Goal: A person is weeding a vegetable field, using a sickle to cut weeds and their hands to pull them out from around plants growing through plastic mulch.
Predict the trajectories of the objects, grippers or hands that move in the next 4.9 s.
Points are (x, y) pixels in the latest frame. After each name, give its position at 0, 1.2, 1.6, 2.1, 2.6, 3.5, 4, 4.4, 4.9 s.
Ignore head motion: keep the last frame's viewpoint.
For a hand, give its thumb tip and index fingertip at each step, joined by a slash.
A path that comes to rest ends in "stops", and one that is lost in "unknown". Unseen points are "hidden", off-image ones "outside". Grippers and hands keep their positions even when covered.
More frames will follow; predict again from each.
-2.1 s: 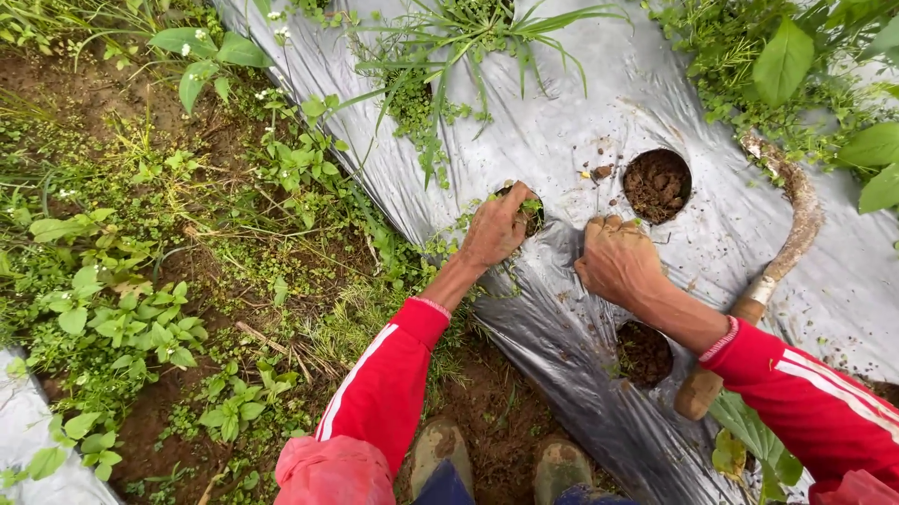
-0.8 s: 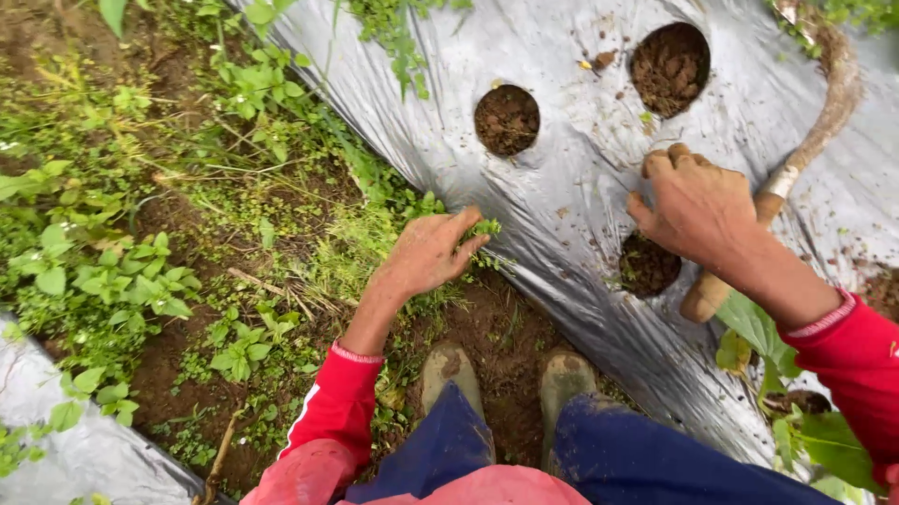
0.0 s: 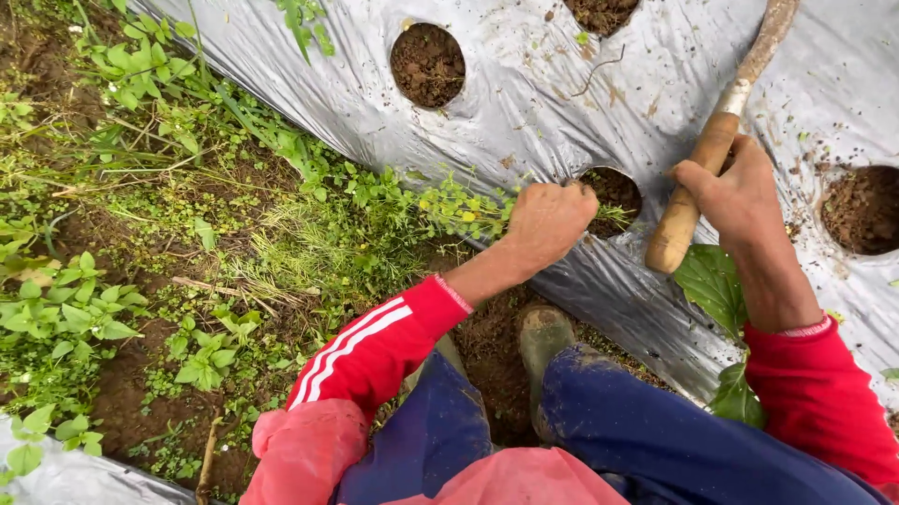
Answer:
sickle with wooden handle: (739, 87) (257, 157) (364, 183) (425, 194) (436, 207) (439, 198) (436, 203) (403, 202) (368, 227)
bunch of fine-leaved weeds: (330, 245) (328, 267) (323, 336) (321, 377) stops
small white twig: hidden (282, 166) (282, 166) (282, 166) (282, 166) (282, 166) (282, 166) (281, 234) (307, 281)
left hand: (579, 197)/(574, 202) (390, 274)/(389, 264) (365, 348)/(360, 337) (369, 332)/(351, 281) (367, 217)/(346, 192) (318, 224)/(322, 216) (322, 164)/(311, 158) (301, 252)/(304, 249) (329, 299)/(333, 294)
right hand: (682, 169)/(701, 156) (289, 242)/(287, 213) (375, 240)/(380, 212) (428, 239)/(437, 212) (438, 252)/(452, 227) (445, 250)/(458, 226) (442, 253)/(453, 228) (402, 246)/(425, 220) (369, 270)/(385, 270)

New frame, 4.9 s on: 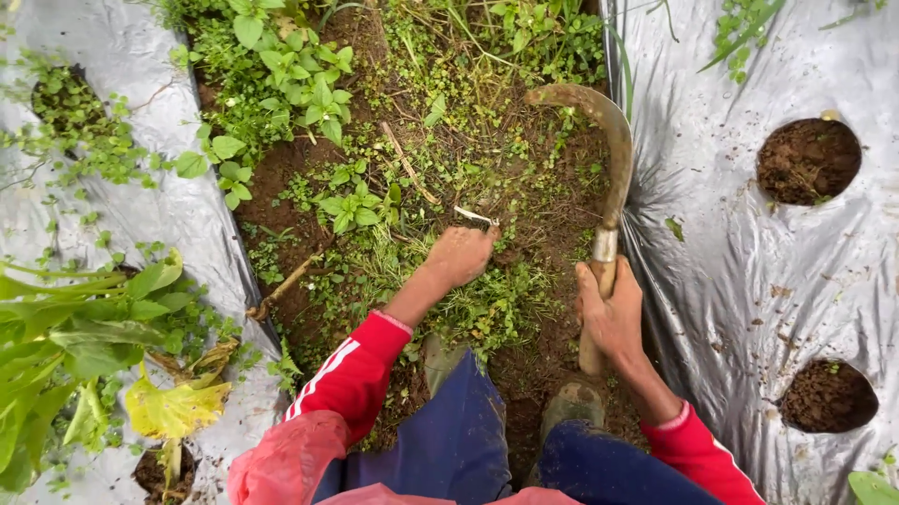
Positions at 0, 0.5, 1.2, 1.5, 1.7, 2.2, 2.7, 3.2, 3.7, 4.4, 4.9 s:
sickle with wooden handle: (607, 233) (550, 249) (532, 265) (510, 213) (466, 255) (459, 246) (470, 245) (494, 243) (491, 255) (457, 225) (450, 259)
brown stick: (285, 285) (285, 285) (285, 285) (285, 285) (285, 285) (285, 285) (296, 330) (315, 334) hidden hidden hidden
small white twig: (475, 216) (452, 242) (452, 242) hidden hidden hidden hidden hidden hidden hidden hidden
left hand: (486, 248)/(486, 244) (482, 298)/(461, 255) (460, 290)/(432, 272) (398, 305)/(380, 326) (385, 312)/(372, 339) (389, 307)/(369, 302) (378, 274)/(330, 260) (412, 309)/(405, 295) (386, 238)/(387, 237) (376, 222)/(366, 218) (380, 238)/(376, 239)
right hand: (579, 268)/(589, 278) (545, 294)/(550, 308) (531, 312)/(533, 320) (505, 263)/(504, 269) (489, 287)/(488, 295) (474, 283)/(476, 288) (476, 295)/(483, 294) (512, 287)/(514, 294) (513, 299)/(517, 303) (480, 255)/(488, 260) (472, 273)/(478, 272)

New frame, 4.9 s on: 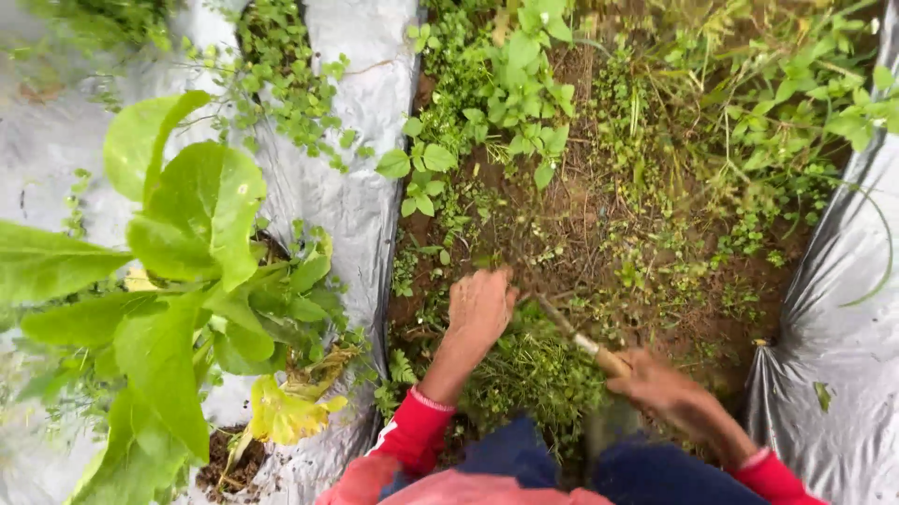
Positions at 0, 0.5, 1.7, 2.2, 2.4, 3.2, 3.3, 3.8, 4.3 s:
sickle with wooden handle: (579, 338) (592, 295) (607, 240) (574, 249) (592, 248) (638, 245) (594, 280) (622, 245) (576, 295)
left hand: (512, 288)/(502, 284) (533, 347)/(504, 320) (514, 357)/(486, 319) stops
right hand: (605, 365)/(604, 362) (603, 347)/(608, 351) (598, 304)/(601, 308) (582, 312)/(582, 313) (580, 307)/(579, 312) (609, 310)/(606, 311) (606, 323)/(607, 326) (594, 309)/(592, 310) (603, 344)/(600, 347)

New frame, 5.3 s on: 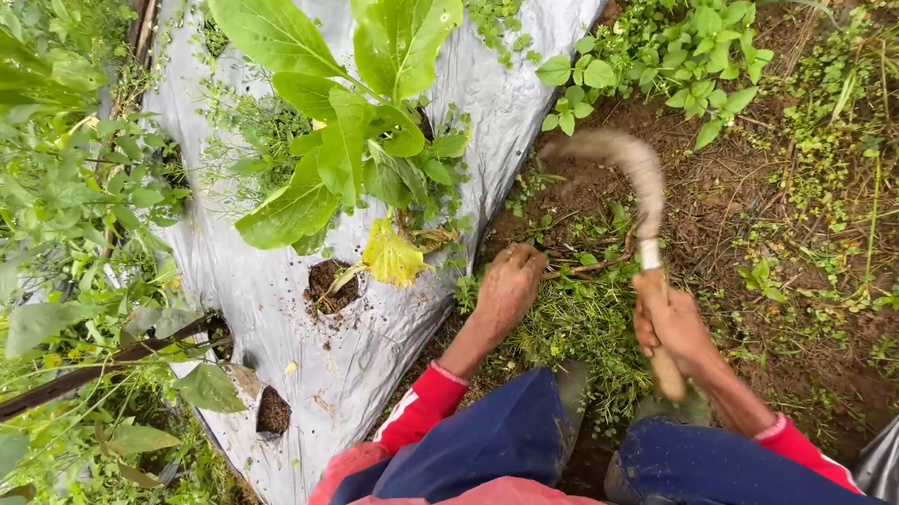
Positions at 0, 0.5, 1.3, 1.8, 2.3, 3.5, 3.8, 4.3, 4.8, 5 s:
sickle with wooden handle: (649, 244) (671, 245) (693, 248) (672, 259) (621, 230) (413, 152) stops
wilted yellow leaf: (392, 255) (392, 255) (392, 255) (392, 255) (392, 255) (392, 255) (392, 255) (331, 243) (442, 265) (426, 291)
left hand: (536, 264)/(539, 269) (531, 271)/(530, 269) (510, 215)/(515, 201) (551, 215)/(543, 217) (528, 272)/(531, 266) (370, 213)/(399, 191) (371, 168)/(422, 136) (373, 194)/(368, 101) (383, 146)/(365, 98) (387, 145)/(362, 103)
right hand: (644, 282)/(640, 316) (643, 286)/(639, 316) (664, 285)/(658, 312) (660, 296)/(663, 318) (629, 265)/(631, 283) (508, 130)/(452, 166) (472, 134)/(463, 132) (403, 226)/(373, 222) (505, 241)/(505, 237) (487, 246)/(494, 247)

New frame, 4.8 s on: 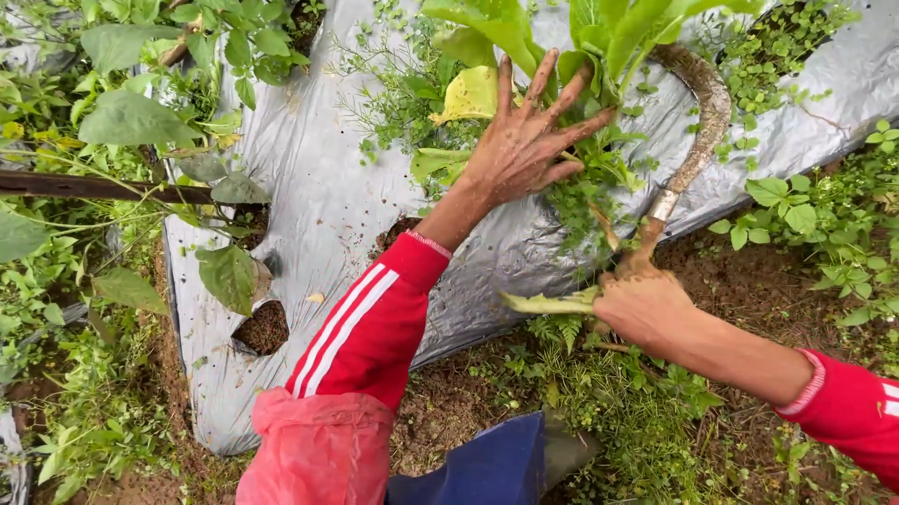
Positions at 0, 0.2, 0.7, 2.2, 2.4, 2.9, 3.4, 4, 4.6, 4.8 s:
wilted yellow leaf: (562, 302) (562, 328) (551, 347) (551, 347) (551, 347) (551, 347) (551, 347) (551, 347) hidden hidden
handful of leafy weeds: (590, 196) (590, 196) (597, 163) (598, 278) (612, 304) (614, 290) (614, 290) hidden hidden hidden
limp green leaf with weeds: hidden hidden hidden (613, 162) (613, 162) (583, 180) (602, 190) (614, 325) (615, 343) (615, 343)
left hand: (583, 160)/(620, 113) (573, 157)/(606, 113) (569, 158)/(586, 127) (568, 177)/(582, 128) (567, 174)/(582, 128) (565, 168)/(584, 126) (573, 179)/(591, 132) (571, 184)/(587, 139) (480, 199)/(472, 175) (493, 191)/(479, 148)
right hand: (613, 307)/(614, 303) (609, 307)/(615, 311) (581, 196)/(599, 207) (607, 348)/(601, 336) (605, 366)/(603, 356) (570, 196)/(607, 196) (593, 183)/(596, 183) (619, 358)/(598, 327) (534, 163)/(511, 164) (559, 158)/(522, 145)

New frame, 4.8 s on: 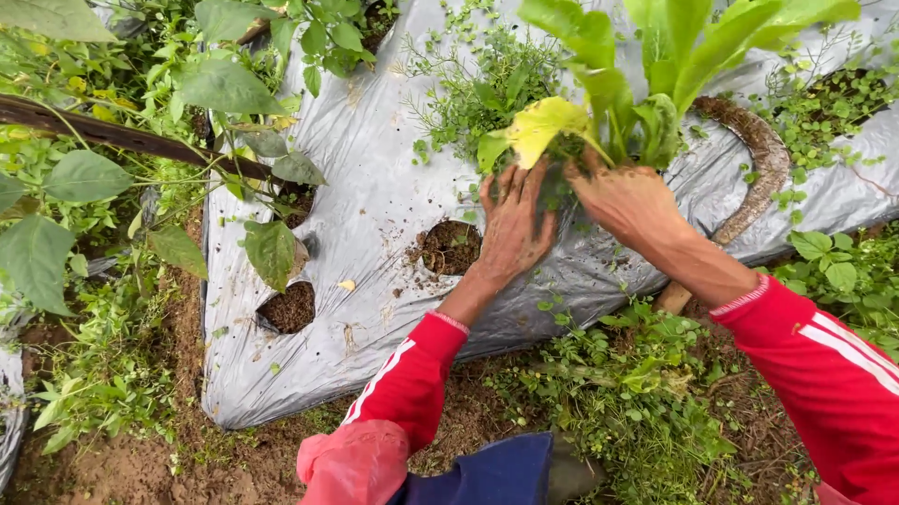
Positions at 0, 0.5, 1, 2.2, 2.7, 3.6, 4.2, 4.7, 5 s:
pale green leaf with stalk: (494, 149) (503, 116) (591, 92) (591, 92) (591, 92) (589, 117) (641, 186) (683, 323) (711, 368)
left hand: (545, 207)/(540, 163) (572, 147)/(555, 102) (586, 185)/(587, 158) (579, 223)/(572, 211) (597, 192)/(602, 189) (617, 211)/(607, 205) (623, 280)/(622, 279) (586, 395)/(596, 389) (610, 429)/(619, 393)
right hand: (616, 184)/(580, 166) (620, 181)/(571, 164) (661, 156)/(618, 141) (683, 175)/(627, 156) (687, 178)/(628, 159) (695, 174)/(622, 164) (689, 182)/(634, 159) (775, 268)/(688, 253) (792, 302)/(698, 288)

